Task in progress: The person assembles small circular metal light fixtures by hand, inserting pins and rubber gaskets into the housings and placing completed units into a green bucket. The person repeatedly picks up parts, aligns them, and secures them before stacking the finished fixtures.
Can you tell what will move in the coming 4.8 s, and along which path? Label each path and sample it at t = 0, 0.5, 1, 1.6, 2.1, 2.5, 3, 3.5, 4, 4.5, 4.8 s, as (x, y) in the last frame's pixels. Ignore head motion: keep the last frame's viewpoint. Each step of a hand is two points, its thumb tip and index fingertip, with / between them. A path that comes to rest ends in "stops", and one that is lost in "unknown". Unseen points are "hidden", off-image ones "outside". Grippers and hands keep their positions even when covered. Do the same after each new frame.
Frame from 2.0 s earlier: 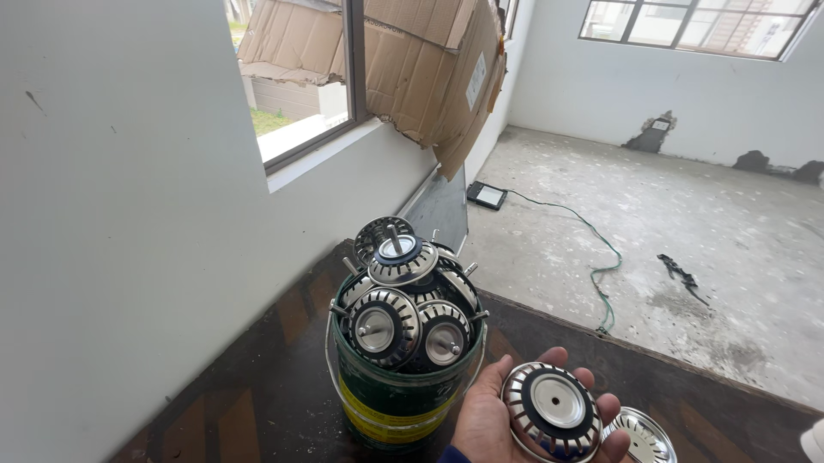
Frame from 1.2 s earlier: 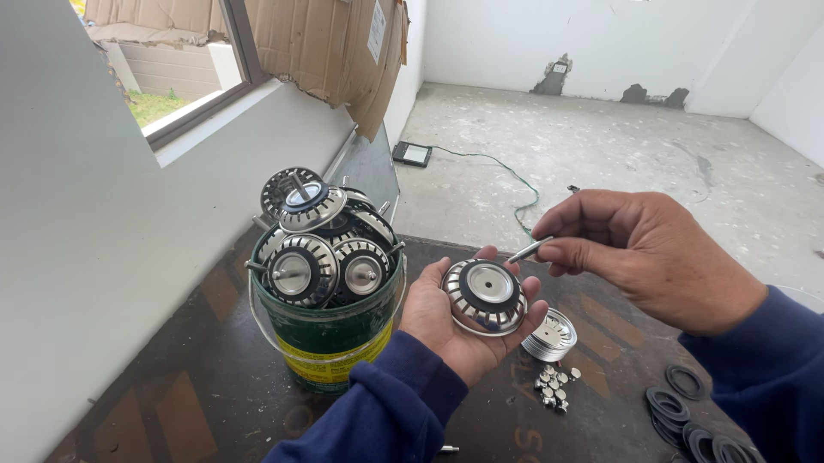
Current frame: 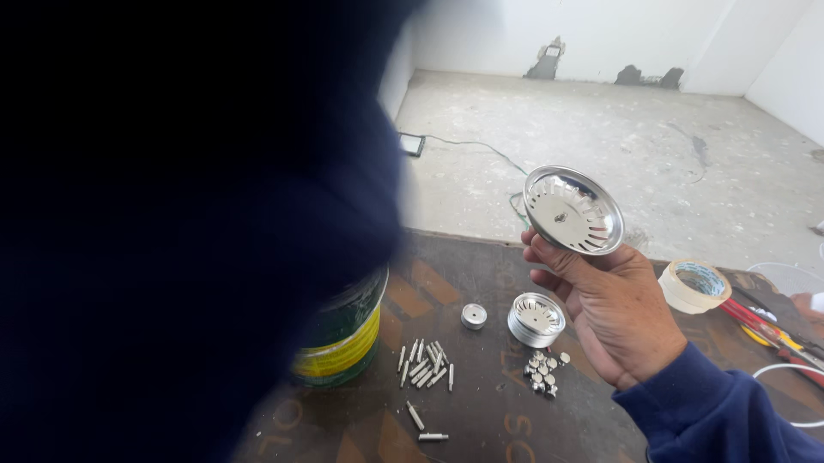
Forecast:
slotted round metal housing: (573, 211) (556, 225) (527, 264) (476, 329) (463, 328) (459, 323) (482, 333) (483, 346) (482, 345) (483, 338) (490, 352)
threaded metal pin: (560, 217) (549, 234) (520, 271) (471, 335) (455, 334) (450, 328) hidden hidden hidden hidden hidden
small metal knob: hidden hidden hidden hidden (564, 368) (561, 368) (485, 331) (471, 338) (477, 337) hidden hidden
left hand: (479, 165)/(449, 130) (302, 209)/(286, 199) (357, 244)/(356, 238) (453, 345)/(470, 355) (443, 336)/(458, 340) (438, 331)/(449, 334) (459, 334)/(471, 341) (458, 338)/(473, 354) (457, 340)/(469, 365) (463, 337)/(465, 374) (476, 348)/(467, 385)
right hand: (550, 248)/(544, 228) (537, 261)/(531, 246) (514, 299)/(510, 280) (473, 360)/(466, 348) (553, 398)/(566, 389) (546, 400)/(561, 399) (495, 340)/(479, 313) (485, 351)/(468, 328) (481, 345)/(480, 331) (492, 349)/(475, 329) (500, 359)/(484, 342)

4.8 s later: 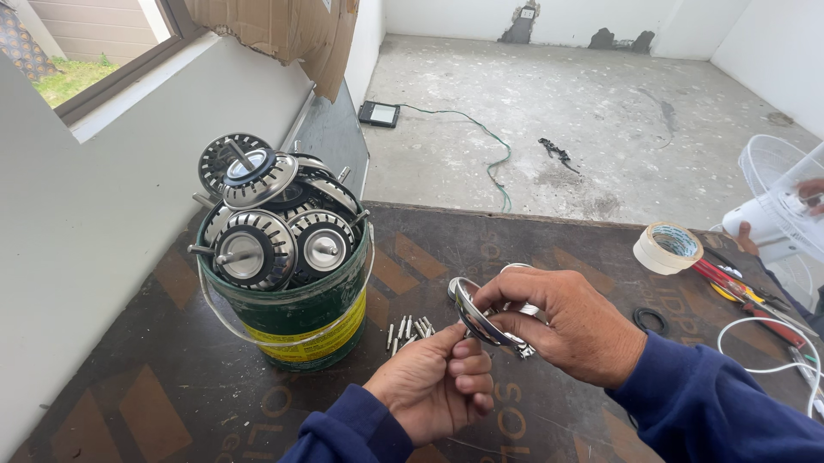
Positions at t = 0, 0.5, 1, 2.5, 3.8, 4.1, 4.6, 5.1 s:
slotted round metal housing: (479, 315) (483, 286) (493, 279) (478, 292) (481, 291) (483, 294) (493, 277) (506, 287)
threaded metal pin: hidden hidden hidden hidden hidden hidden (466, 295) (482, 284)
left hand: (464, 312)/(457, 349) (458, 284)/(463, 319) (466, 277)/(467, 316) (448, 283)/(453, 323) (453, 281)/(457, 327) (455, 281)/(459, 326) (456, 273)/(467, 310) (488, 291)/(475, 298)
right hand: (490, 321)/(473, 305) (493, 288)/(496, 278) (503, 287)/(482, 267) (491, 279)/(488, 282) (498, 291)/(483, 281) (499, 297)/(487, 284) (500, 283)/(475, 263) (507, 277)/(489, 292)

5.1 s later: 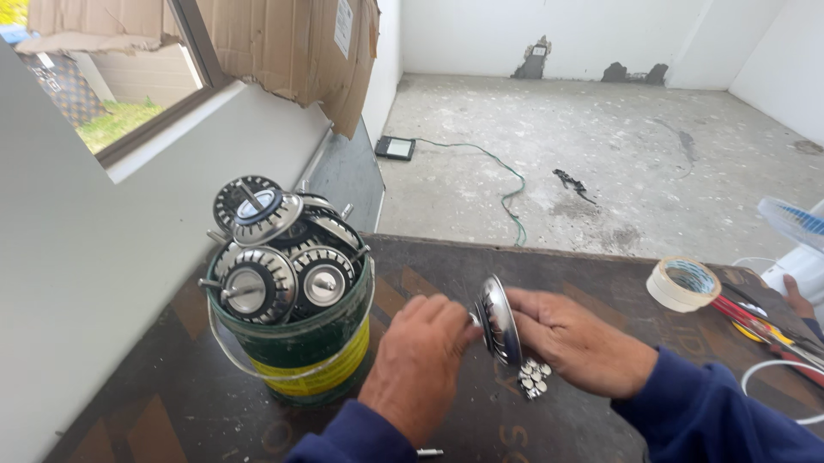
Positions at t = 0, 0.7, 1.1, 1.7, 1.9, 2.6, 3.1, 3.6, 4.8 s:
slotted round metal housing: (498, 322) (496, 332) (490, 320) (519, 333) (519, 329) (475, 289) (185, 214) (213, 240) (220, 238)
threaded metal pin: (472, 318) hidden hidden hidden hidden (452, 276) (156, 204) (157, 249) (187, 229)
left hand: (479, 326)/(466, 332) (474, 348)/(484, 376) (477, 337)/(485, 352) (501, 341)/(495, 373) (501, 338)/(498, 371) (443, 261)/(422, 271) (150, 188)/(139, 207) (187, 217)/(178, 231) (448, 283)/(448, 306)
right hand: (500, 312)/(483, 326) (505, 336)/(485, 329) (491, 319)/(487, 327) (524, 332)/(517, 343) (522, 326)/(512, 336) (505, 288)/(485, 319) (481, 339)/(477, 358) (472, 347)/(470, 366) (544, 332)/(547, 329)

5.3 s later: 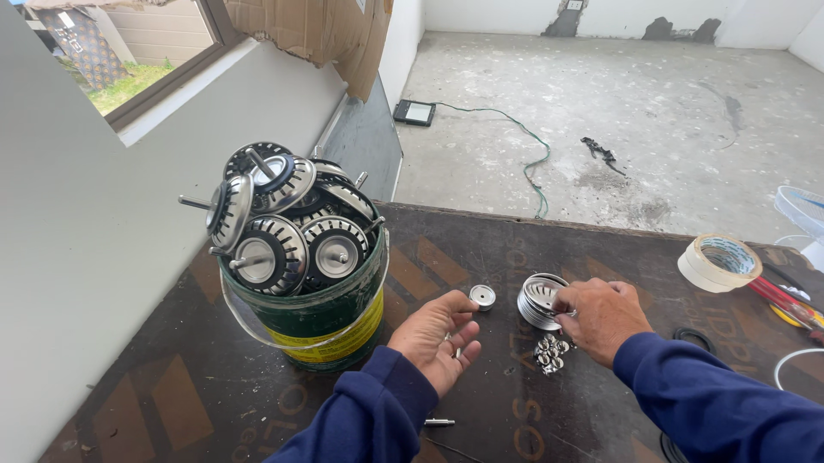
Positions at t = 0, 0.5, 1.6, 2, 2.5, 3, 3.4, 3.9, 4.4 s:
slotted round metal housing: (547, 295) (469, 315) (501, 338) (490, 339) (477, 338) (441, 327) (423, 332) (437, 308) (452, 301)
black rubber gasket: hidden hidden (697, 387) (653, 317) (488, 316) (447, 311) (433, 329) (444, 316) (453, 297)
small metal disc washer: (483, 296) (483, 296) (483, 296) (483, 296) (483, 296) (483, 296) (483, 296) (476, 279) (458, 262)
left hand: (470, 300)/(467, 304) (437, 287)/(473, 302) (462, 311)/(509, 310) (458, 303)/(487, 285) (444, 298)/(496, 282) (410, 294)/(448, 276) (396, 306)/(434, 294) (404, 294)/(440, 285) (412, 275)/(461, 266)
right hand: (560, 319)/(558, 312) (500, 307)/(491, 312) (680, 405)/(701, 367) (615, 330)/(635, 297) (485, 356)/(474, 283) (548, 299)/(543, 286) (487, 311)/(470, 277) (476, 296)/(474, 270) (459, 294)/(448, 252)

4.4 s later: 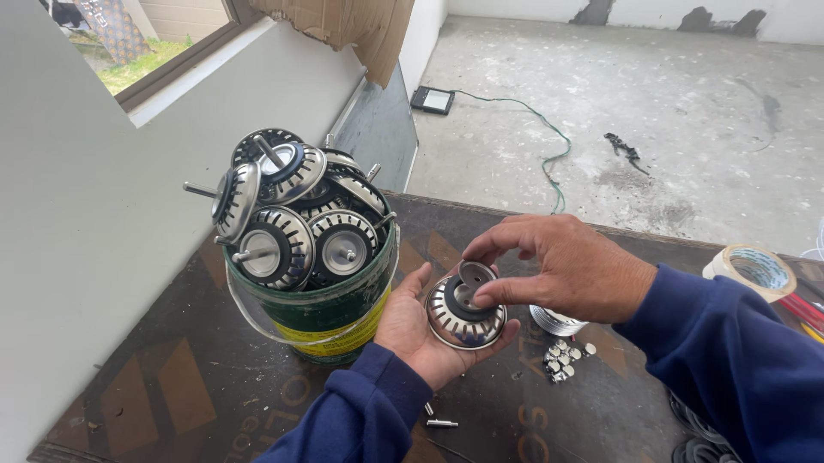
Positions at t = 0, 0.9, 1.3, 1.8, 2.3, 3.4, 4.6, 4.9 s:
slotted round metal housing: (466, 311) (485, 316) (476, 317) (456, 311) (458, 317) (470, 299) (469, 280) (489, 289)
black rubber gasket: (467, 300) (489, 304) (478, 306) (456, 302) (460, 308) (479, 301) hidden hidden
small metal disc washer: (475, 277) (487, 320) (476, 315) (452, 306) (459, 312) (483, 309) hidden hidden
threaded metal pin: hidden hidden hidden hidden (539, 323) (490, 298) (464, 287) (479, 296)
left hand: (426, 274)/(478, 268) (441, 276)/(501, 267) (435, 282)/(487, 267) (415, 280)/(456, 259) (421, 283)/(462, 267) (448, 253)/(478, 244) (451, 294)/(470, 295) (459, 301)/(480, 306)
right hand: (474, 300)/(465, 254) (496, 346)/(472, 258) (490, 328)/(479, 256) (494, 386)/(467, 358) (539, 332)/(545, 332) (494, 306)/(495, 293) (600, 343)/(599, 319) (595, 369)/(586, 348)

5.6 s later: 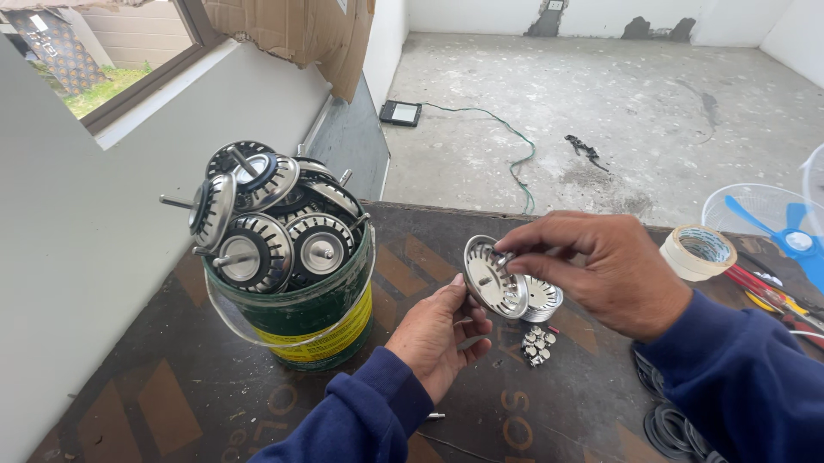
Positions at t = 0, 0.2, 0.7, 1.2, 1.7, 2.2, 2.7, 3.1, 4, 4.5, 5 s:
slotted round metal housing: (494, 277) (492, 274) (493, 287) (479, 269) (477, 267) (488, 268) (499, 279) (492, 271) (486, 273) (496, 275) (503, 278)
small metal knob: (503, 260) (489, 273) (487, 284) (489, 273) (482, 276) (491, 271) (485, 273) (481, 275) (489, 276) (495, 278) (498, 272)
left hand: (459, 278)/(476, 297) (457, 275)/(471, 299) (460, 288)/(466, 314) (450, 274)/(457, 302) (450, 272)/(459, 301) (456, 269)/(464, 301) stops
right hand: (520, 270)/(507, 250) (499, 283)/(480, 254) (495, 292)/(481, 271) (492, 293)/(478, 261) (490, 279)/(469, 260) (496, 283)/(482, 257) (485, 260)/(508, 278) (492, 273)/(497, 266) (492, 277)/(494, 261) (492, 280)/(493, 263) (504, 283)/(508, 271)

